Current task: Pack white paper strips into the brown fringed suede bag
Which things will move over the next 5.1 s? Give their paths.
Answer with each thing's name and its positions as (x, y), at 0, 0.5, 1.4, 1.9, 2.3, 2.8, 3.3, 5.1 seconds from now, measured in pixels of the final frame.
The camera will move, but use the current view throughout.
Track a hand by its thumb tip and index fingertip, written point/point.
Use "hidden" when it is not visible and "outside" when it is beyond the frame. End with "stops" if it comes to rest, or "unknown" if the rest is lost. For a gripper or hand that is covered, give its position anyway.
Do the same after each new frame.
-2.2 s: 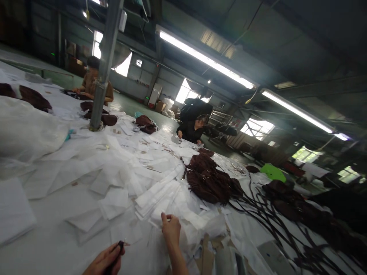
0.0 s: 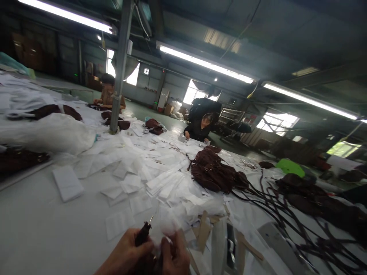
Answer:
brown fringed suede bag with strap: (147, 261) outside outside outside outside outside outside (129, 260)
translucent white paper sleeve: (166, 225) (162, 240) (161, 250) (160, 247) (155, 247) (147, 251) (143, 247) (144, 223)
left hand: (156, 241)/(150, 249) (156, 249)/(146, 264) (143, 244)/(145, 250) (143, 257)/(138, 273) (146, 256)/outside (141, 262)/(143, 255) (137, 259)/(140, 249) (138, 231)/(138, 234)
right hand: (161, 237)/(165, 226) (155, 248)/(151, 248) (161, 249)/(154, 251) (162, 246)/(153, 247) (159, 245)/(150, 246) (153, 248)/(141, 255) (152, 243)/(140, 250) (141, 231)/(136, 244)

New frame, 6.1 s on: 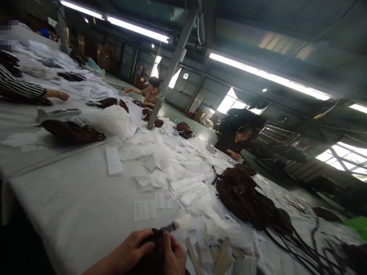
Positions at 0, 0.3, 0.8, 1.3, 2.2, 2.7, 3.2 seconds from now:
brown fringed suede bag with strap: (154, 258) (147, 264) (150, 260) (154, 255) (145, 249) (153, 253) (154, 261)
translucent white paper sleeve: (177, 225) (169, 222) (170, 221) (182, 209) (161, 222) (174, 225) (169, 226)
left hand: (155, 246)/(158, 245) (158, 239)/(156, 247) (152, 234)/(150, 244) (169, 213)/(165, 224) (156, 214)/(159, 216) (157, 224)/(159, 226) (162, 230)/(158, 238)
right hand: (165, 231)/(157, 240) (157, 234)/(151, 243) (165, 225)/(158, 236) (180, 209)/(174, 221) (156, 228)/(151, 234) (168, 220)/(164, 234) (163, 225)/(162, 234)

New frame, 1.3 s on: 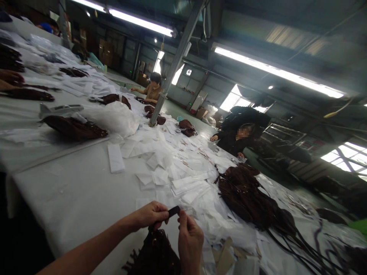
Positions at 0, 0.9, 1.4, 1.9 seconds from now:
brown fringed suede bag with strap: (156, 256) (147, 248) (154, 252) (156, 260)
translucent white paper sleeve: (185, 209) (163, 221) (176, 225) (171, 226)
left hand: (171, 213)/(167, 223) (158, 213)/(161, 215) (159, 224)/(161, 225) (164, 229)/(160, 237)
right hand: (183, 209)/(177, 221) (158, 227)/(153, 232) (171, 219)/(166, 233) (165, 224)/(164, 233)

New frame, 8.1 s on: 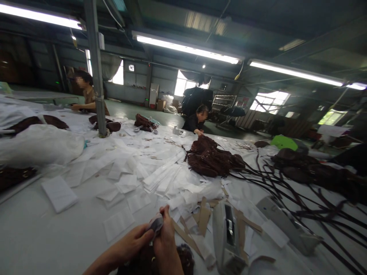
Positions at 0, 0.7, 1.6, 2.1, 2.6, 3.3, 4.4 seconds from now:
translucent white paper sleeve: (157, 224) (151, 225) (151, 227) (151, 233) (153, 232) (154, 239) (148, 238)
left hand: (156, 229)/(160, 233) (149, 221)/(146, 237) (149, 228)/(151, 240) (149, 233)/(152, 240) (150, 233)/(156, 232) (151, 238)/(153, 242) (150, 235)/(154, 241)
right hand: (167, 203)/(160, 210) (152, 227)/(152, 229) (151, 231)/(156, 218) (148, 235)/(149, 230) (152, 235)/(155, 227) (150, 242)/(149, 232) (150, 242)/(146, 234)

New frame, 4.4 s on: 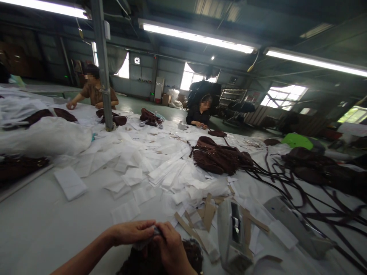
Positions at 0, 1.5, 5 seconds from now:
brown fringed suede bag with strap: (158, 260) (163, 254) hidden
translucent white paper sleeve: (154, 231) (145, 218) hidden
left hand: (156, 230)/(160, 234) (146, 208)/(147, 218) unknown
right hand: (156, 235)/(152, 228) (184, 227)/(183, 222) unknown

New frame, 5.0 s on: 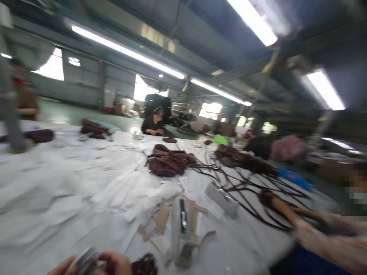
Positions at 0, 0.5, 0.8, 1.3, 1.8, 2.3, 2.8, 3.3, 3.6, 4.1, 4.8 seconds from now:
translucent white paper sleeve: hidden (94, 257) (93, 259) (100, 264) (104, 262) (106, 252) (105, 259) (107, 261) stops
brown cardboard strip: hidden hidden hidden (97, 252) (104, 249) (107, 240) (108, 254) (112, 261) (108, 265) (112, 261) (109, 251)

